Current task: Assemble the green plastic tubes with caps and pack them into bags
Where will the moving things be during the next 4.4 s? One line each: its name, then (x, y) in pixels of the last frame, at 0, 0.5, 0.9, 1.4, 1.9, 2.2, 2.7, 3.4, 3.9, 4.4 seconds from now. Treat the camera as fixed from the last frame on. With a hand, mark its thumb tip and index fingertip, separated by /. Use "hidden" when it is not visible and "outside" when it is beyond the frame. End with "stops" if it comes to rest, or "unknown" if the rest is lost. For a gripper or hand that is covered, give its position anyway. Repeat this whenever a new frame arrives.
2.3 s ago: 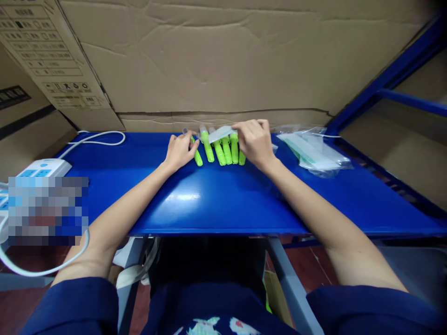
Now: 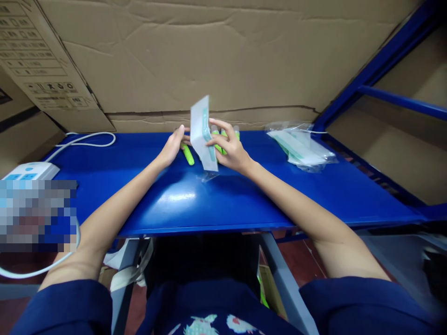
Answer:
clear plastic bag with paper insert: (203, 135) (179, 125) (178, 123) (161, 125) (159, 125) (157, 125) (147, 120) (154, 124) (165, 125) (158, 127)
green tube with clear cap: (236, 137) (236, 137) (236, 137) (234, 146) (239, 147) (240, 145) (218, 134) (212, 137) (202, 141) (192, 136)
left hand: (186, 125)/(193, 132) (180, 124)/(178, 130) (181, 122)/(182, 128) (184, 127)/(179, 130) (182, 126)/(178, 131) (179, 126)/(175, 132) (177, 125)/(170, 132) (179, 125)/(173, 129) (191, 129)/(186, 132) (181, 123)/(176, 128)
right hand: (206, 147)/(204, 148) (208, 142)/(208, 132) (206, 148)/(208, 144) (237, 137)/(229, 131) (249, 145)/(234, 140) (248, 144)/(237, 140) (224, 141)/(221, 128) (219, 145)/(219, 132) (206, 150)/(211, 136) (209, 150)/(212, 134)

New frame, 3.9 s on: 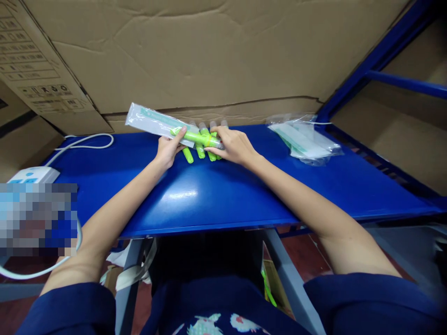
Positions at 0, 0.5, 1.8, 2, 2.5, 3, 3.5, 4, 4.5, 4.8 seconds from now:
clear plastic bag with paper insert: (161, 124) (154, 126) (172, 126) (173, 127) (178, 127) (171, 128) (179, 130) (181, 130) (181, 131) (183, 126)
green tube with clear cap: (200, 139) (190, 133) (179, 128) (178, 129) (180, 127) (172, 126) (181, 127) (182, 128) (182, 129) (185, 124)
left hand: (188, 126)/(183, 130) (177, 121)/(173, 126) (196, 128)/(192, 134) (198, 129)/(195, 135) (202, 133)/(198, 140) (194, 130)/(190, 135) (200, 136)/(198, 140) (196, 133)/(195, 136) (195, 136)/(195, 138) (203, 143)/(202, 145)
right hand: (205, 147)/(209, 132) (208, 147)/(210, 130) (205, 146)/(209, 143) (205, 145)/(210, 142) (200, 148)/(211, 145) (213, 139)/(210, 132) (203, 149)/(201, 139) (212, 140)/(203, 133) (203, 147)/(203, 147) (203, 146)/(206, 148)

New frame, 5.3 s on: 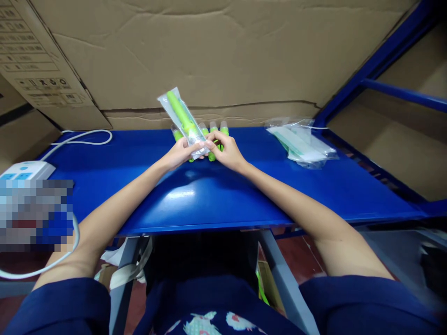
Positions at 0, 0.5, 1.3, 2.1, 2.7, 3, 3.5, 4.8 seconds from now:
clear plastic bag with paper insert: (184, 123) (188, 126) (194, 127) (196, 130) (199, 130) (197, 131) (193, 129) (193, 120)
green tube with clear cap: (185, 121) (189, 125) (193, 125) (195, 129) (197, 126) (197, 128) (194, 126) (194, 119)
left hand: (209, 143)/(206, 145) (201, 130)/(210, 143) (209, 147)/(209, 148) (208, 141)/(199, 155) (210, 145)/(198, 153) (209, 141)/(196, 159) (205, 139)/(197, 160) (204, 145)/(199, 155)
right hand: (204, 143)/(208, 147) (204, 140)/(210, 144) (204, 137)/(208, 154) (205, 140)/(210, 152) (207, 138)/(207, 154) (208, 138)/(209, 153) (207, 139)/(207, 153) (211, 135)/(208, 152)

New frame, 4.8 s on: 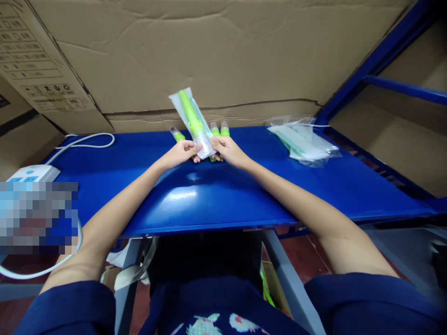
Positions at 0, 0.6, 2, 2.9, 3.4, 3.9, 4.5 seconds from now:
clear plastic bag with paper insert: (193, 123) (198, 132) (248, 140) stops
green tube with clear cap: (194, 121) (198, 133) (247, 141) (248, 136) stops
clear plastic bag with paper insert: hidden hidden (293, 141) (294, 137) (245, 119) (203, 141) (173, 130)
left hand: (205, 146)/(200, 156) (181, 122)/(185, 127) (202, 151)/(209, 146) (202, 153)/(209, 150) (193, 143)/(199, 140) (197, 136)/(197, 138) (188, 132)/(179, 131)
right hand: (211, 136)/(209, 153) (219, 119)/(218, 136) (241, 131)/(246, 135) (278, 139)/(277, 130) (241, 123)/(228, 117) (209, 142)/(214, 144) (225, 140)/(221, 137)

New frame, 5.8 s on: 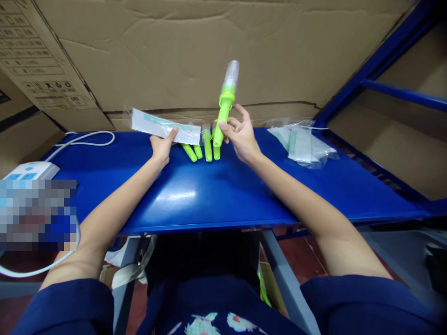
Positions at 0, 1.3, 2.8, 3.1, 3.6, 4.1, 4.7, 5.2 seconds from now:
clear plastic bag with paper insert: (164, 127) (168, 129) (180, 131) (181, 132) (184, 134) (185, 135) (179, 132) (184, 133)
green tube with clear cap: (226, 102) (217, 130) (188, 131) (187, 131) (187, 133) (188, 134) (184, 131) (188, 132)
left hand: (179, 124)/(170, 128) (184, 126)/(180, 126) (198, 134)/(194, 134) (198, 132)/(196, 133) (205, 141)/(201, 137) (195, 125)/(199, 130) (195, 130)/(194, 132) (193, 134)/(194, 134)
right hand: (218, 120)/(225, 107) (208, 137)/(211, 136) (207, 141)/(215, 133) (207, 142)/(214, 134) (208, 138)/(213, 128) (207, 137)/(210, 128) (228, 117)/(223, 115) (223, 137)/(220, 133)

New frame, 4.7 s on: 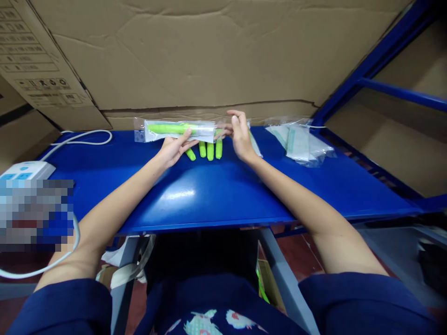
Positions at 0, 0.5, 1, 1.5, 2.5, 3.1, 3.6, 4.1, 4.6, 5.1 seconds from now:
clear plastic bag with paper insert: (177, 130) (182, 132) (184, 132) (183, 136) (184, 134) (180, 131) (182, 131) (193, 148) (200, 148) (205, 136)
green tube with clear cap: (182, 129) (185, 131) (188, 131) (187, 134) (187, 133) (185, 130) (187, 130) (197, 144) (203, 143) (207, 134)
left hand: (193, 129)/(192, 131) (191, 132)/(192, 133) (195, 133)/(196, 133) (195, 132)/(197, 135) (201, 136)/(199, 134) (204, 137)/(199, 134) (206, 140)/(203, 136) (219, 151)/(220, 146) (225, 160)/(227, 153) (207, 139)/(206, 138)
right hand: (226, 116)/(221, 114) (221, 135)/(218, 132) (225, 137)/(227, 138) (220, 134)/(222, 134) (223, 135)/(225, 136) (216, 133)/(220, 134) (214, 129)/(212, 137) (228, 123)/(222, 138) (232, 118)/(228, 135) (238, 105)/(226, 128)

